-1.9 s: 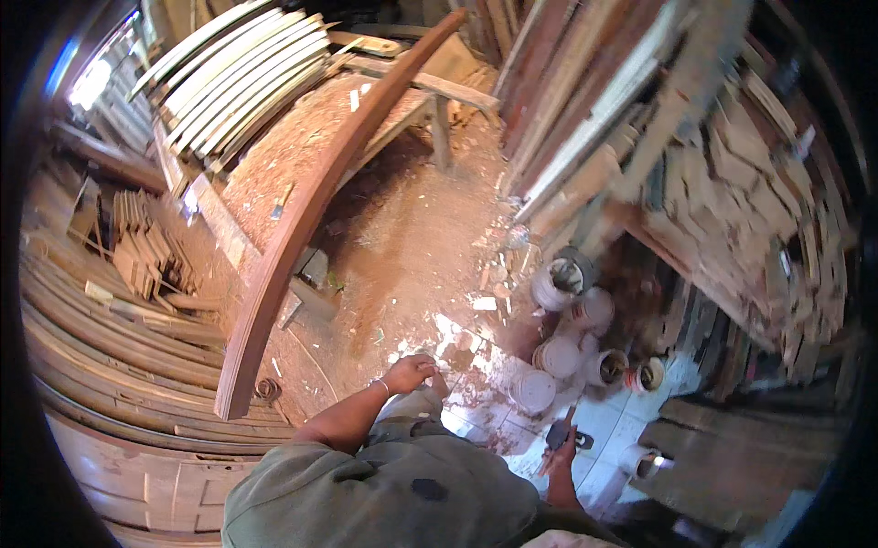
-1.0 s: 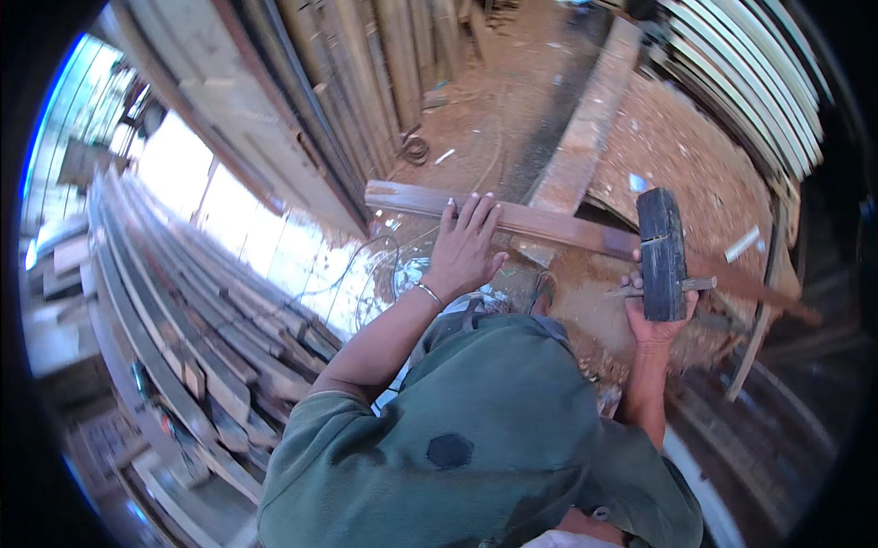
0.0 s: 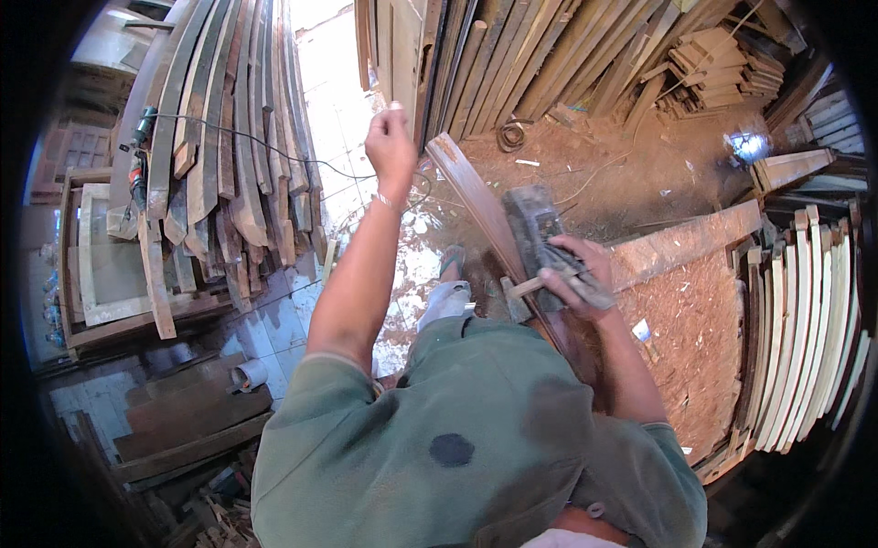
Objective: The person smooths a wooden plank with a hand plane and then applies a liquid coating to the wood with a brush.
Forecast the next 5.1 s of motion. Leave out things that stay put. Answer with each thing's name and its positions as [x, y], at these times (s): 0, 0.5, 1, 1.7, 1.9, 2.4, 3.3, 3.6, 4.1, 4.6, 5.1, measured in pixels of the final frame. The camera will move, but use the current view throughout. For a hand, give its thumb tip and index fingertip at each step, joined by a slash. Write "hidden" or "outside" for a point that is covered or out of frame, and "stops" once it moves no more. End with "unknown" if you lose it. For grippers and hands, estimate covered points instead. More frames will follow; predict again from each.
dark wooden hand plane: [546, 249] [514, 239] [508, 234] [520, 241] [448, 140] [511, 234] [424, 117] [486, 201] [457, 148] [480, 170] [524, 234]
left hand: [399, 110]/[401, 114] [553, 216]/[546, 209] [544, 201]/[533, 196] [548, 202]/[532, 196] [466, 95]/[461, 97] [412, 156]/[421, 150] [436, 159]/[461, 164] [417, 147]/[419, 147] [470, 99]/[462, 101] [495, 124]/[483, 123] [553, 201]/[536, 189]
right hand: [544, 278]/[555, 244] [517, 254]/[521, 222] [500, 245]/[506, 211] [520, 243]/[525, 216] [443, 156]/[444, 123] [511, 265]/[523, 232] [423, 143]/[437, 118] [485, 230]/[496, 195] [447, 163]/[453, 133] [470, 177]/[473, 142] [512, 240]/[522, 200]

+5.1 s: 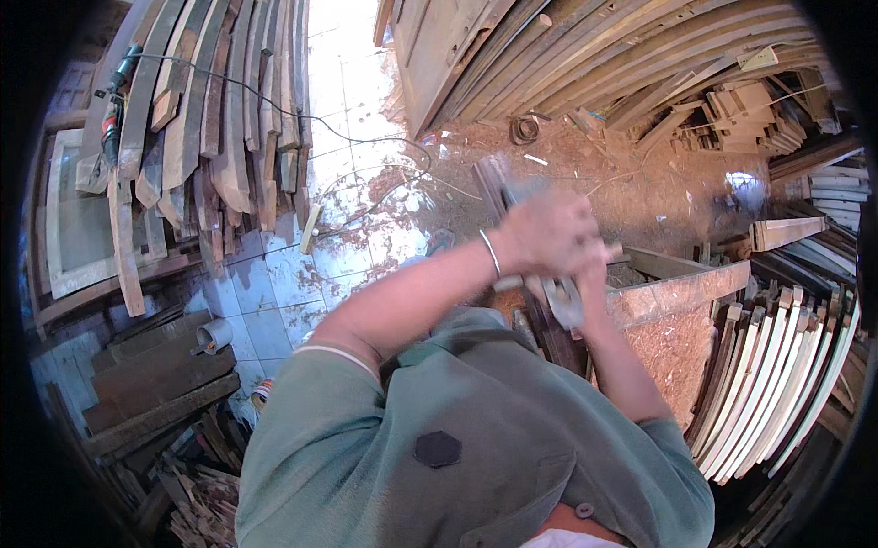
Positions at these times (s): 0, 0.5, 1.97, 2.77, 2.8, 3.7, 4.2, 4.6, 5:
dark wooden hand plane: [553, 274] [542, 286] [486, 137] [533, 255] [543, 269] [626, 261] [531, 277] [475, 105] [567, 261]
left hand: [596, 257]/[580, 237] [591, 276]/[575, 257] [521, 106]/[502, 105] [573, 212]/[555, 198] [586, 245]/[568, 229] [492, 160]/[479, 148] [459, 149]/[471, 155] [468, 163]/[478, 161] [499, 175]/[490, 151]
right hand: [534, 270]/[553, 233] [544, 276]/[545, 247] [474, 160]/[485, 125] [511, 234]/[520, 198] [522, 254]/[528, 220] [647, 270]/[634, 258] [532, 304]/[543, 270] [472, 133]/[484, 103] [558, 285]/[576, 254]

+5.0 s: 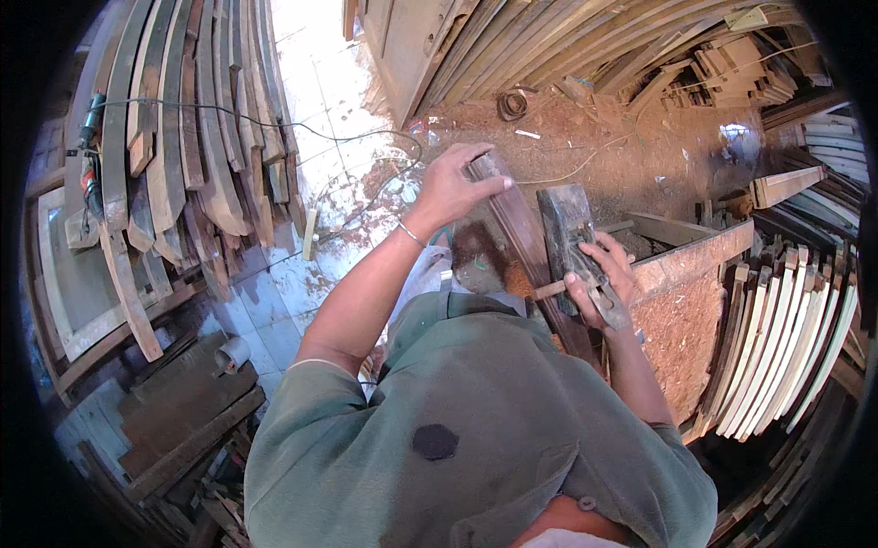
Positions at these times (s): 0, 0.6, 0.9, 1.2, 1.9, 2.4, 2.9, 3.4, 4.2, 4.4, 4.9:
dark wooden hand plane: [576, 253] [549, 271] [483, 138] [558, 280] [543, 265] [591, 206] [653, 370] [653, 368] [662, 381] stops
long curved reddish plank: [546, 285] [546, 285] [546, 285] [546, 285] [546, 285] [546, 285] [546, 285] [546, 285] [546, 285] [546, 285] [611, 424]
wooden-handled metal scraper: [636, 336] [636, 336] [636, 336] [636, 336] [636, 336] [636, 336] [636, 336] [636, 336] [626, 331] [621, 340] [596, 438]
left hand: [499, 172]/[486, 145] [601, 260]/[597, 249] [534, 100]/[520, 97] [611, 281]/[597, 261] [596, 254]/[578, 235] [443, 135]/[417, 106] [437, 108]/[434, 102] [479, 142]/[456, 118] [453, 119]/[452, 126] [462, 120]/[461, 117] [572, 362]/[593, 359]
right hand: [570, 278]/[585, 246] [552, 256]/[555, 235] [474, 156]/[475, 115] [561, 260]/[565, 238] [539, 243]/[552, 210] [585, 225]/[597, 208] [667, 365]/[658, 371] [648, 377]/[657, 381] [632, 330]/[638, 319] [629, 345]/[630, 342] [604, 428]/[594, 422]

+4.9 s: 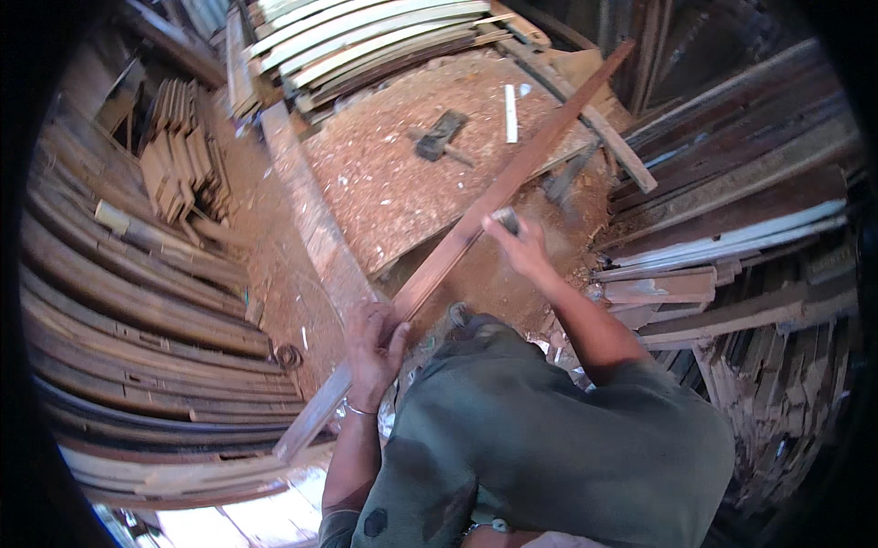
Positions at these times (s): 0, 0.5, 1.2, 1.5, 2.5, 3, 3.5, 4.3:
long curved reddish plank: [460, 240] [493, 192] [445, 249] [428, 275] [482, 220] [509, 184] [525, 174] [537, 164]
wooden-handled metal scraper: [505, 222] [605, 328] hidden hidden [592, 269] [603, 199] [569, 128] [581, 140]
left hand: [404, 329]/[390, 311] [479, 255]/[461, 215] [508, 192]/[501, 187] [465, 250]/[454, 233] [396, 318]/[368, 312] [450, 234]/[419, 229] [525, 198]/[496, 178] [522, 204]/[496, 188]
right hand: [486, 222]/[492, 228] [598, 332]/[602, 325] [547, 224]/[546, 221] [542, 234]/[541, 232] [584, 261]/[587, 273] [601, 199]/[595, 198] [578, 142]/[572, 129] [588, 145]/[585, 143]

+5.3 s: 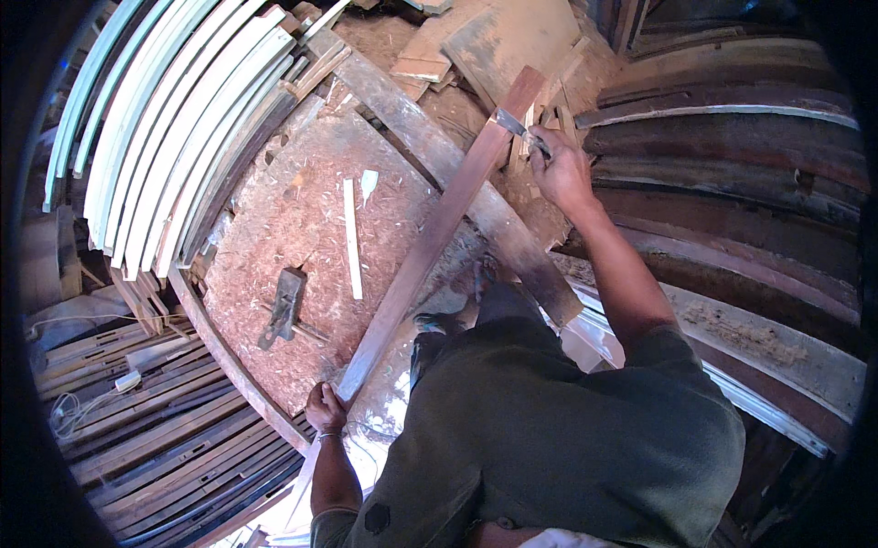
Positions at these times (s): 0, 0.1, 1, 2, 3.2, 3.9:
long curved reddish plank: [412, 274] [413, 274] [389, 279] [348, 394] [294, 433] [280, 463]
wooden-handled metal scraper: [521, 130] [530, 146] [494, 187] [327, 269] hidden hidden
left hand: [326, 384]/[325, 385] [326, 385]/[327, 386] [322, 385]/[329, 395] [329, 451]/[331, 448] [478, 451]/[484, 443] [486, 481]/[489, 474]
right hand: [539, 151]/[536, 131] [536, 163]/[531, 143] [496, 214]/[500, 197] [321, 279]/[322, 250] [338, 472]/[330, 474] [377, 439]/[373, 431]

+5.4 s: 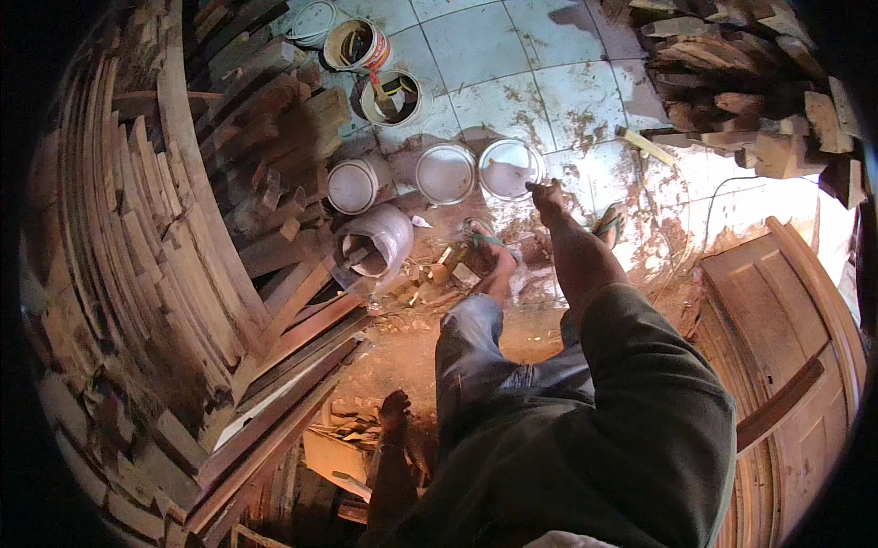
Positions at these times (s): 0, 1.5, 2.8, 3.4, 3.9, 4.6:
dark wooden hand plane: [530, 516] [530, 516] [527, 509] outside outside hidden
white lidded bucket: [509, 170] [677, 544] [580, 518] stops
left hand: [398, 395]/[402, 391] [648, 184]/[637, 176] [603, 499]/[605, 496] [589, 500]/[594, 496] [593, 491]/[596, 485] [551, 506]/[553, 508]
right hand: [526, 185]/[527, 177] outside [538, 500]/[521, 504] outside/[505, 547] outside unknown

